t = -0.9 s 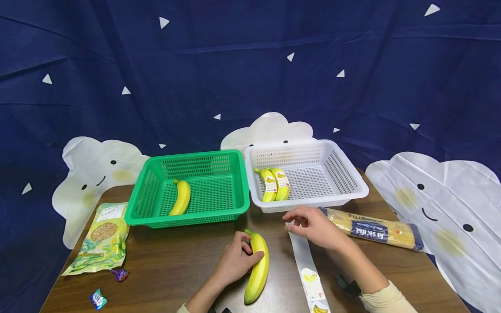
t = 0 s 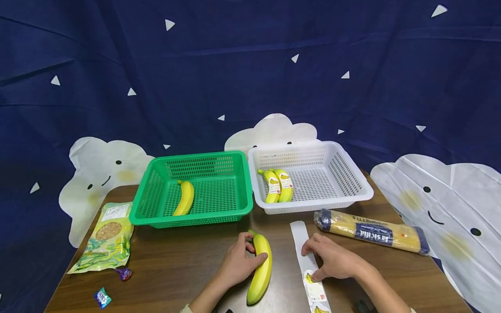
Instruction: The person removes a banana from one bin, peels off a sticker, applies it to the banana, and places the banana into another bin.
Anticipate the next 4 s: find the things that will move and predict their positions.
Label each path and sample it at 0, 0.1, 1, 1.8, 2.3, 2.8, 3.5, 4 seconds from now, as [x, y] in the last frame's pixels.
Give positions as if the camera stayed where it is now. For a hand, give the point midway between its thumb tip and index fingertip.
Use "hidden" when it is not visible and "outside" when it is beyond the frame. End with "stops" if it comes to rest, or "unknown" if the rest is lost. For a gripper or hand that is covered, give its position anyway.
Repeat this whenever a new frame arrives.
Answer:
banana label sticker: [315, 286] [312, 283] [314, 270] [317, 266] [302, 254] [289, 249] [272, 252] [268, 257]
right hand: [314, 263] [315, 261] [315, 254] [318, 250] [312, 240] [298, 234] [286, 241] [280, 244]

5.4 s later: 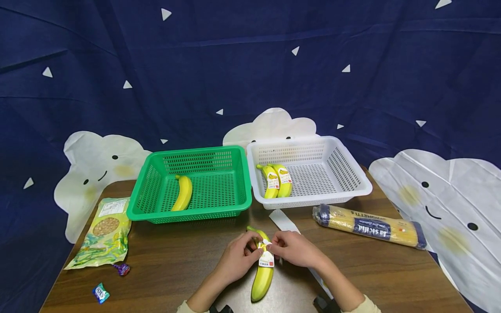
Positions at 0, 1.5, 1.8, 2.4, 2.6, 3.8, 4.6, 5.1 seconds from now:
right hand: [280, 245] [279, 252] [280, 255] [280, 257] [279, 255] [279, 256] [281, 258] [278, 250]

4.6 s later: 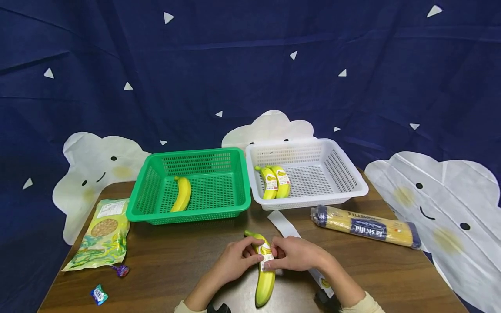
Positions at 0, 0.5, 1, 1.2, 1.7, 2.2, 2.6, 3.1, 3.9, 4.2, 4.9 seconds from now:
yellow banana: [267, 266] [268, 266] [268, 265] [267, 265] [269, 264] [273, 266] [279, 263] [286, 259] [287, 260] stops
banana label sticker: [266, 257] [267, 257] [268, 255] [267, 255] [269, 255] [273, 256] [279, 254] [285, 249] [286, 250] stops
left hand: [273, 247] [271, 245] [266, 232] [264, 217] [268, 198] stops
right hand: [280, 258] [277, 250] [274, 247] [273, 247] [274, 247] [278, 246] [283, 243] [289, 238] stops

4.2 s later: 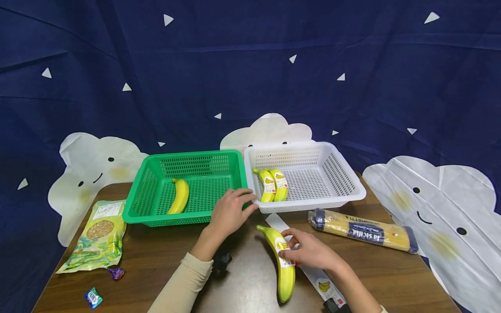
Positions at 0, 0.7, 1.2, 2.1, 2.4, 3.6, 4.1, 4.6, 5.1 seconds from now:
yellow banana: [285, 263] [288, 262] [291, 254] [309, 190] [308, 177] [299, 171] [296, 180] [293, 183] [292, 184]
banana label sticker: [284, 253] [287, 253] [290, 245] [311, 184] [310, 171] [299, 164] [296, 173] [292, 178] [292, 180]
right hand: [288, 242] [290, 241] [293, 232] [314, 177] [313, 165] [306, 166] [301, 173] [302, 178] [302, 181]

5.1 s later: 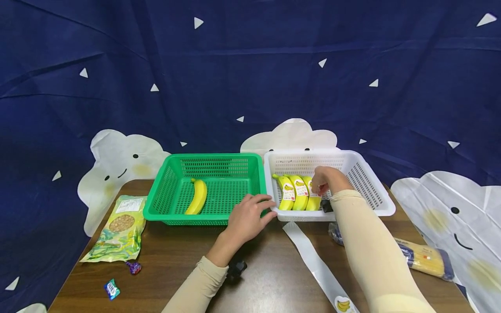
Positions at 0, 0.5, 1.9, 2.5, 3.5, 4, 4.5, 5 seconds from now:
left hand: [285, 207] [285, 207] [285, 207] [285, 207] [272, 194] [246, 183] [226, 171] [216, 180]
right hand: [323, 190] [323, 191] [319, 173] [301, 169] [283, 199] [275, 201] stops

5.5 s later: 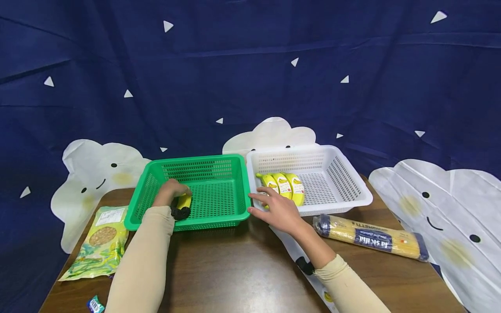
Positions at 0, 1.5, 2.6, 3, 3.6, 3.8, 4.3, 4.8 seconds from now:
yellow banana: [186, 199] [192, 185] [217, 240] [236, 271] [245, 284] [245, 286] [248, 288] [251, 288]
left hand: [198, 192] [210, 166] [237, 217] [255, 246] [261, 254] [263, 254] [264, 256] [266, 256]

